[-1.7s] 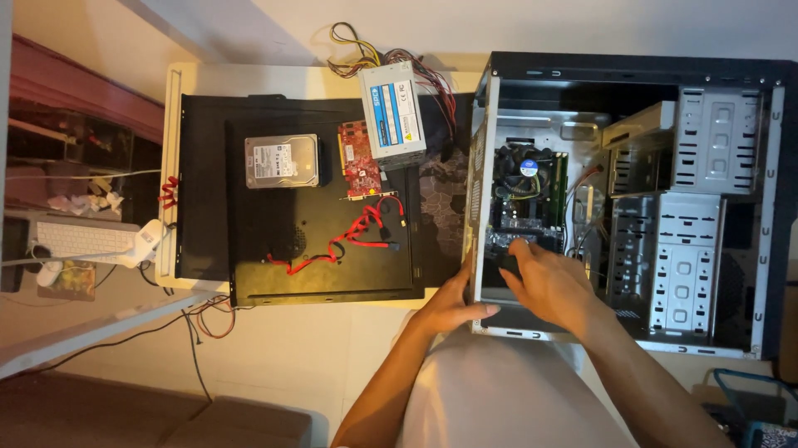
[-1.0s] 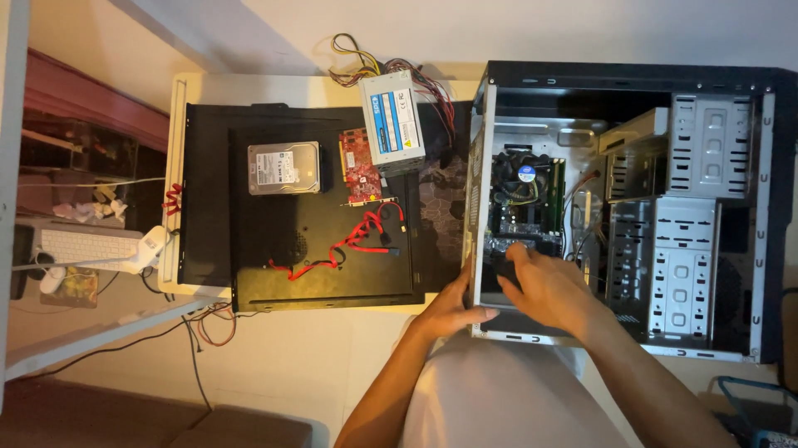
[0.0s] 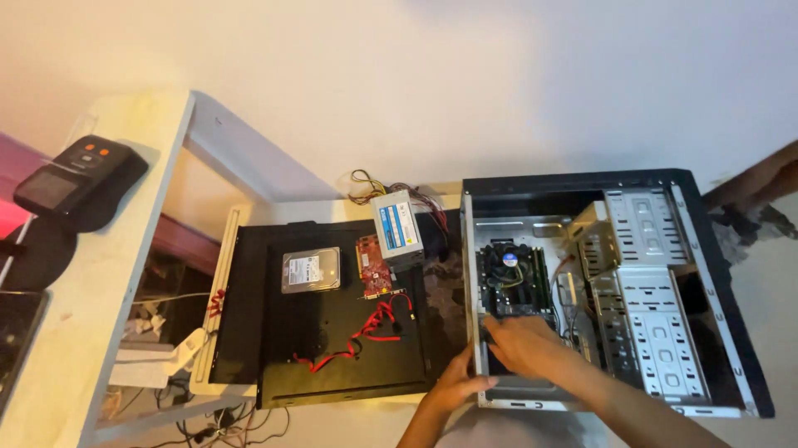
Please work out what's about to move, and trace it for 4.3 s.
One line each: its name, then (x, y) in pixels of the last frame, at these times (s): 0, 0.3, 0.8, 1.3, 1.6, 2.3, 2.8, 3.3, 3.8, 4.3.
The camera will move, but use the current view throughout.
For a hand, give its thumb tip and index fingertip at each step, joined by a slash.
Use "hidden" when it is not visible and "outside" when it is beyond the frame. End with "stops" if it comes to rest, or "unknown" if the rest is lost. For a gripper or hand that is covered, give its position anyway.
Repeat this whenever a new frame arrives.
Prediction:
screwdriver with dark green handle: (487, 336) (489, 333) (490, 337) (492, 331) (491, 340) (492, 342) (497, 342) (498, 341) (502, 343) (501, 349)
right hand: (496, 347)/(499, 328) (501, 341)/(500, 322) (494, 345)/(502, 328) (498, 341)/(507, 324) (504, 351)/(499, 333) (502, 353)/(503, 335) (504, 354)/(506, 335) (504, 353)/(509, 337) (510, 357)/(512, 338) (507, 363)/(510, 344)

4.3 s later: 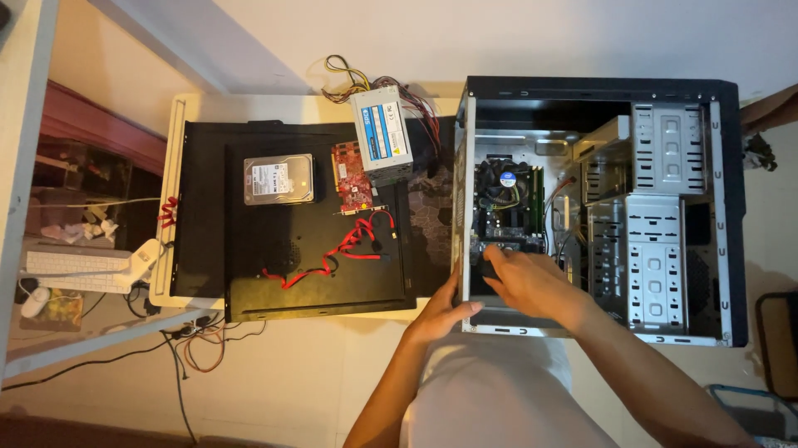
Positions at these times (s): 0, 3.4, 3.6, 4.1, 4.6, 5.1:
left hand: (481, 309)/(465, 260) (463, 295)/(459, 260) (476, 307)/(470, 262) (480, 296)/(472, 249) (489, 305)/(468, 248) (489, 301)/(470, 244)
right hand: (493, 283)/(498, 264) (482, 278)/(477, 269) (492, 283)/(504, 265) (496, 272)/(502, 253) stops

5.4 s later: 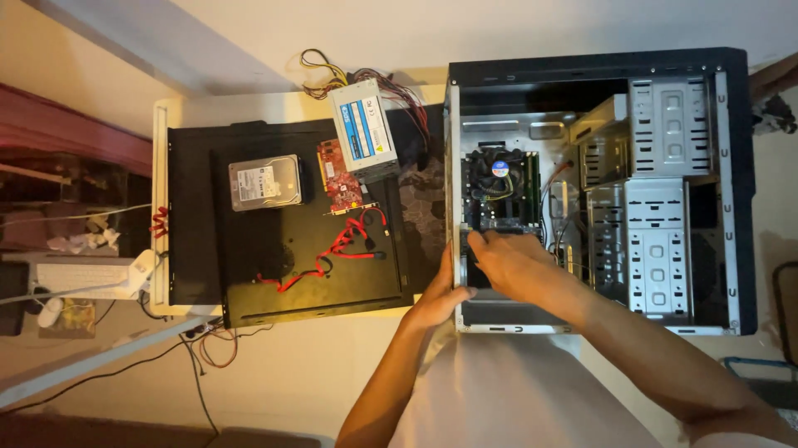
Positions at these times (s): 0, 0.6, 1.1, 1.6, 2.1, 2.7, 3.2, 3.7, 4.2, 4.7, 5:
right hand: (481, 262)/(484, 248) (488, 274)/(487, 259) (485, 275)/(486, 255) (487, 274)/(495, 254) (480, 273)/(486, 255) (488, 274)/(493, 251) (485, 270)/(486, 255) (486, 272)/(488, 258) (482, 269)/(490, 255) (478, 274)/(498, 266) (479, 279)/(492, 272)

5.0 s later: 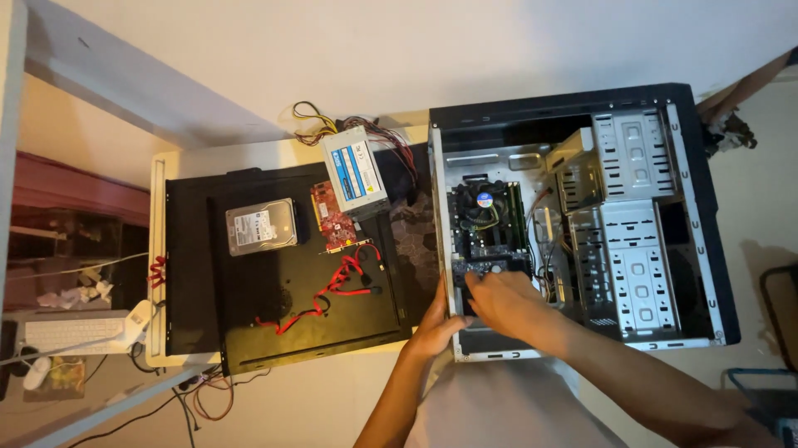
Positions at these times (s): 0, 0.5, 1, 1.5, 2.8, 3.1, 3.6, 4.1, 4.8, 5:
screwdriver with dark green handle: (469, 294) (463, 291) (467, 289) (495, 280) (568, 277) stops
right hand: (475, 306)/(486, 297) (469, 303)/(483, 304) (471, 301)/(482, 294) (499, 289)/(507, 280) (572, 286)/(585, 273) (558, 281)/(575, 278) (562, 280)/(579, 280) (561, 288)/(577, 280) (562, 281)/(582, 279) (564, 289)/(587, 277)

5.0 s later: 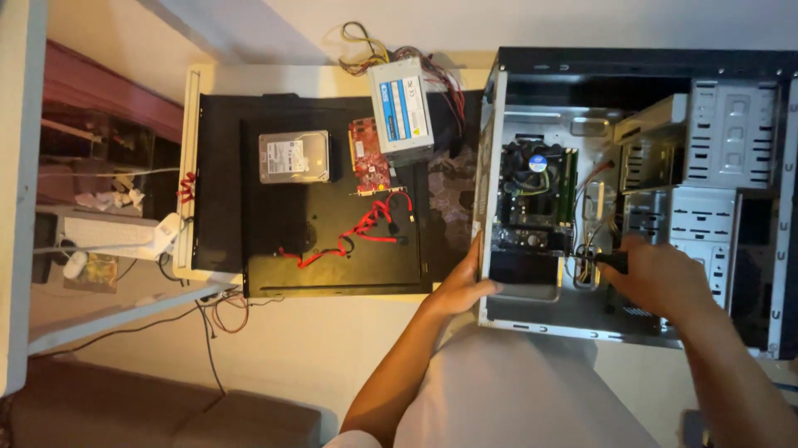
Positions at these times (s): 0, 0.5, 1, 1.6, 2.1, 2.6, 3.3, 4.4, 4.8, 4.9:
screwdriver with dark green handle: (608, 259) (594, 259) (601, 261) (602, 259) (602, 260) (626, 258) (662, 254) (660, 259) (562, 299) (560, 298)
left hand: (495, 289)/(489, 229) (495, 288)/(490, 226) (498, 288)/(491, 227) (498, 286)/(488, 230) (499, 286)/(487, 230) (497, 274)/(483, 234) (298, 245)/(294, 240) (340, 230)/(339, 225) (466, 248)/(474, 249) (471, 251)/(477, 253)
right hand: (608, 271)/(637, 263) (602, 274)/(623, 272) (606, 272)/(627, 274) (607, 272)/(632, 272) (610, 272)/(634, 270) (621, 265)/(651, 272) (667, 274)/(691, 265) (664, 279)/(684, 270) (582, 323)/(584, 303) (582, 323)/(583, 303)

